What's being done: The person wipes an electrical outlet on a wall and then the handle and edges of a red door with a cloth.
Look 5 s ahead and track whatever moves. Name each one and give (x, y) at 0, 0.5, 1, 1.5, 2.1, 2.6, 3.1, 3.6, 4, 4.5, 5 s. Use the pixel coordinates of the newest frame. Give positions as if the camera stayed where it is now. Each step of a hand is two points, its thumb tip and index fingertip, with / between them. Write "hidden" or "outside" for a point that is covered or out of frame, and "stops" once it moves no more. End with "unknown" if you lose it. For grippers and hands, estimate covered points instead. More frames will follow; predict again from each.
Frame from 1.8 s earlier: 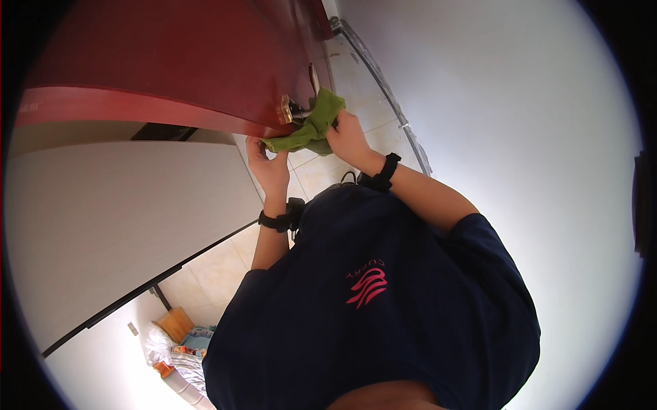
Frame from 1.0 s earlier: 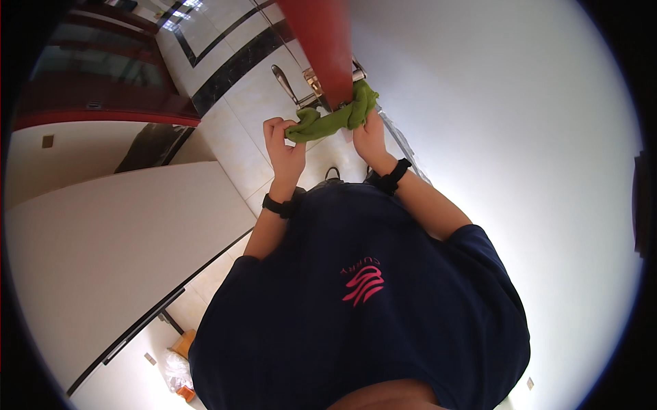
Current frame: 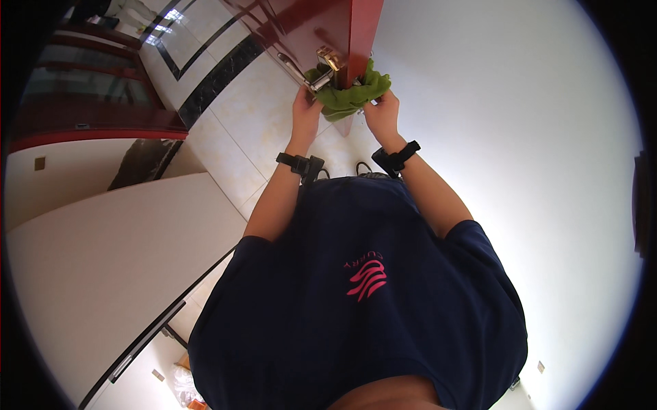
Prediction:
green cloth: (347, 95) (347, 101) (346, 104) (346, 109) (340, 106) (335, 104) (336, 103) (333, 107) (335, 107) (342, 113) (359, 116)
red door with metal handle: (320, 31) (320, 32) (326, 36) (325, 39) (334, 42) stops
left hand: (320, 91)/(315, 82) (322, 93)/(320, 99) (324, 101)/(318, 89) (330, 103)/(332, 93) (332, 104)/(334, 94) (329, 106)/(332, 94) (326, 102)/(325, 94) (329, 103)/(332, 96) (329, 102)/(334, 94) (337, 112)/(340, 102) (333, 120)/(329, 109)
right hand: (361, 95)/(364, 81) (361, 98)/(364, 88) (360, 104)/(362, 94) (359, 114)/(358, 100) (351, 104)/(351, 95) (342, 100)/(345, 96) (345, 102)/(351, 101) (345, 102)/(346, 97) (345, 101)/(348, 98) (351, 111)/(353, 106) (375, 113)/(375, 104)

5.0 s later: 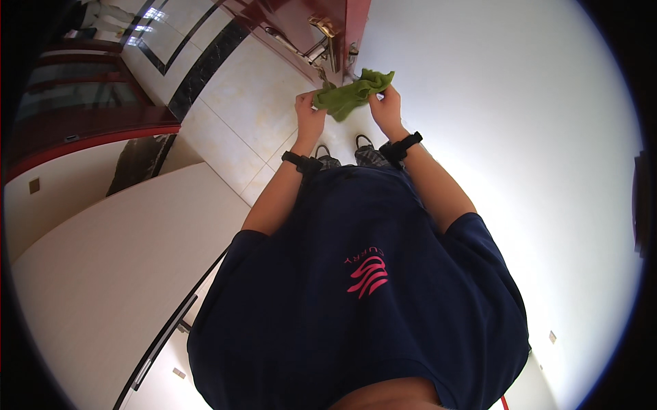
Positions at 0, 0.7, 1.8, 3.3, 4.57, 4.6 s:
green cloth: (350, 94) (331, 75) (318, 92) (351, 80) (323, 41) (323, 40)
red door with metal handle: (308, 23) (325, 17) (270, 43) (323, 18) outside outside
left hand: (322, 101)/(317, 90) (319, 81)/(302, 68) (315, 96)/(299, 79) (336, 88)/(329, 79) (322, 31)/(316, 17) (322, 30)/(316, 17)
right hand: (367, 91)/(367, 80) (346, 70)/(347, 55) (326, 89)/(324, 77) (364, 73)/(376, 66) (338, 59)/(334, 47) (338, 59)/(334, 48)

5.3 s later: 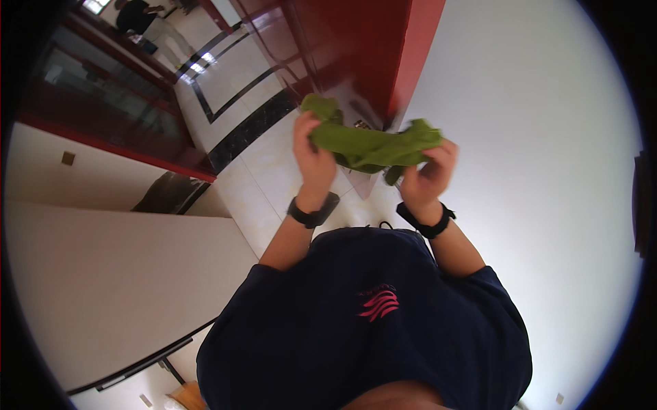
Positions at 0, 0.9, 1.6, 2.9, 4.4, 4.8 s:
green cloth: (370, 145) (341, 151) (322, 155) (246, 190) (142, 180) (122, 179)
red door with metal handle: (349, 56) (302, 52) (239, 57) (149, 109) (130, 133) (144, 110)
left hand: (325, 130)/(313, 117) (334, 143)/(304, 118) (314, 151)/(273, 125) (237, 191)/(190, 187) (131, 215)/(103, 245) (106, 218)/(100, 230)
right hand: (412, 151)/(423, 145) (369, 133)/(352, 110) (347, 118)/(357, 98) (251, 184)/(243, 134) (147, 165)/(128, 124) (125, 155)/(105, 123)

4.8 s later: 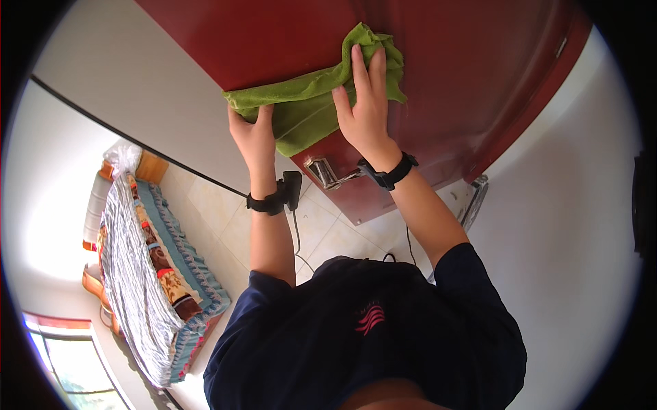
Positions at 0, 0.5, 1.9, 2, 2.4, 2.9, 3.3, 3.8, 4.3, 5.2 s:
green cloth: (311, 97) (321, 127) (302, 73) (300, 69) (345, 41) (338, 71) (294, 104) (301, 92) (292, 98) (357, 62)
red door with metal handle: (390, 87) (377, 60) (357, 54) (358, 54) (376, 37) (371, 58) (374, 77) (372, 81) (361, 72) (368, 78)
left hand: (265, 95)/(250, 88) (289, 126)/(263, 117) (259, 77)/(245, 74) (252, 72)/(229, 70) (304, 53)/(266, 38) (279, 97)/(278, 82) (245, 115)/(242, 112) (264, 89)/(250, 82) (274, 102)/(256, 88) (277, 79)/(267, 72)
right hand: (336, 87)/(356, 49) (343, 124)/(359, 94) (315, 75)/(322, 42) (316, 72)/(322, 39) (364, 49)/(381, 12) (355, 77)/(363, 45) (307, 104)/(306, 78) (323, 95)/(335, 68) (308, 106)/(314, 72) (374, 55)/(379, 46)

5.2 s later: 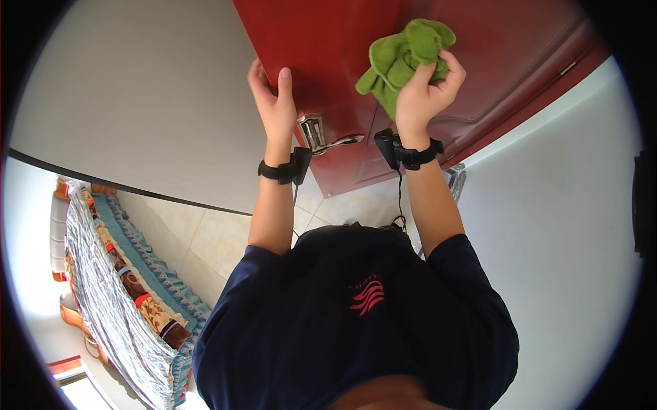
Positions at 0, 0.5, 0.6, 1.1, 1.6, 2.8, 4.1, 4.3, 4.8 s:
green cloth: (403, 64) (338, 51) (325, 55) (387, 53) (380, 108) (372, 124) (341, 166) (348, 151) (367, 110)
red door with metal handle: (406, 82) (409, 81) (412, 80) (394, 77) (396, 80) (401, 99) (387, 106) (390, 107) (395, 107)
left hand: (284, 69)/(265, 58) (292, 79)/(282, 63) (292, 80)/(282, 65) (264, 88)/(256, 73) (251, 85)/(247, 73) (256, 85)/(256, 73) (260, 90)/(253, 73) (262, 88)/(253, 73) (257, 85)/(251, 71)
right hand: (426, 60)/(437, 51) (290, 61)/(279, 32) (264, 78)/(237, 54) (357, 66)/(353, 39) (370, 122)/(360, 110) (366, 134)/(359, 124) (342, 169)/(339, 163) (351, 155)/(348, 146) (371, 113)/(367, 102)

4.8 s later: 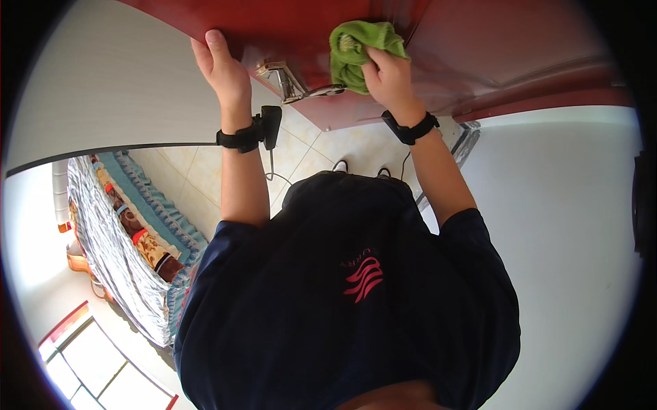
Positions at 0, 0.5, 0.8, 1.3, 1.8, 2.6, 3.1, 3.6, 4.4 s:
green cloth: (361, 51) (313, 76) (317, 82) (345, 93) (395, 48) (370, 105) (325, 117) stops
red door with metal handle: (395, 53) (400, 49) (401, 48) (405, 51) (398, 56) (401, 84) (401, 84) (411, 90) (416, 89)
left hand: (207, 31)/(208, 13) (207, 36)/(207, 17) (203, 42)/(205, 24) (205, 38)/(210, 19) (198, 47)/(198, 30) (229, 129)/(223, 123) (316, 155)/(311, 136) (299, 134)/(300, 145) (326, 138)/(321, 115)
right hand: (366, 55)/(362, 42) (323, 83)/(315, 69) (331, 88)/(324, 79) (359, 93)/(348, 87) (403, 49)/(408, 27) (371, 107)/(368, 91) (334, 140)/(322, 110) (335, 126)/(333, 100) (339, 125)/(331, 108)

